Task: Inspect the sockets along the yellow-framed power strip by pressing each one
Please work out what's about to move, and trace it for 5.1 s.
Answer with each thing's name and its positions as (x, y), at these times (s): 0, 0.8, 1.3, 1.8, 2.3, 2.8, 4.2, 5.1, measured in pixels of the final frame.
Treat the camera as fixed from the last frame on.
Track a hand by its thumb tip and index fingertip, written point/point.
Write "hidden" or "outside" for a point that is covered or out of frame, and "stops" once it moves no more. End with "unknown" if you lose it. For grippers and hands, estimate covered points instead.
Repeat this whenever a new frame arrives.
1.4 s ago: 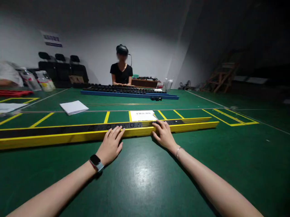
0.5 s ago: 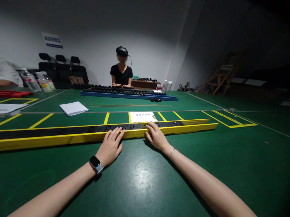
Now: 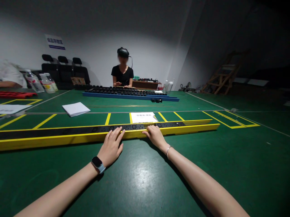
right hand: (144, 131)/(148, 133) (158, 130)/(163, 132) (159, 129)/(163, 132) (157, 129)/(158, 127) (155, 131)/(151, 127) (158, 128)/(153, 127) (164, 125)/(162, 127) unknown

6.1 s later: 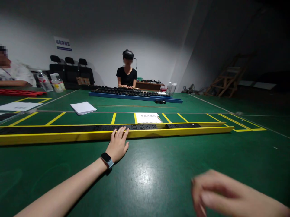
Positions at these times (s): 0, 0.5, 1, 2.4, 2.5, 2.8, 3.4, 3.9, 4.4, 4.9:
right hand: (191, 179)/(186, 180) (151, 136)/(150, 126) (154, 133)/(152, 126) (153, 134)/(152, 128) (153, 134)/(152, 128) (154, 133)/(153, 128) (153, 133)/(152, 128) (153, 132)/(154, 132) (168, 131)/(168, 131) (174, 130)/(167, 124)

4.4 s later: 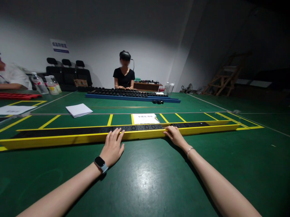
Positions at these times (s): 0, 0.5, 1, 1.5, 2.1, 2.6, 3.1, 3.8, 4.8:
right hand: (164, 132)/(165, 131) (171, 131)/(164, 125) (164, 134)/(159, 126) (163, 132)/(158, 128) (165, 130)/(160, 128) (164, 132)/(160, 128) (167, 130)/(163, 128) (163, 131)/(160, 130) (166, 128)/(165, 129)

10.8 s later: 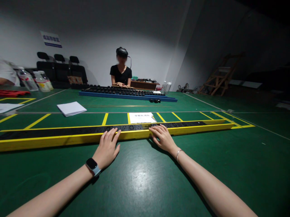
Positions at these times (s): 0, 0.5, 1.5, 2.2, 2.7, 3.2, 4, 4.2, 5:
right hand: (153, 136)/(149, 129) (154, 134)/(151, 127) (140, 132)/(145, 133) (140, 133)/(145, 133) (142, 131)/(143, 132) (145, 131)/(143, 126) (141, 133)/(135, 129) (141, 134)/(136, 129) (141, 137)/(135, 130)

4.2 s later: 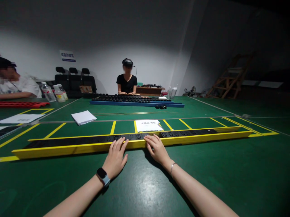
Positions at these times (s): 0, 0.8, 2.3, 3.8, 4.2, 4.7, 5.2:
yellow-framed power strip: (140, 141) (140, 142) (140, 141) (140, 142) (142, 142) (150, 141) (150, 142)
right hand: (149, 144)/(143, 139) (148, 147)/(142, 140) (150, 144)/(146, 138) (143, 143)/(144, 143) (147, 142)/(149, 142) (158, 142)/(159, 142) (151, 145)/(148, 137)

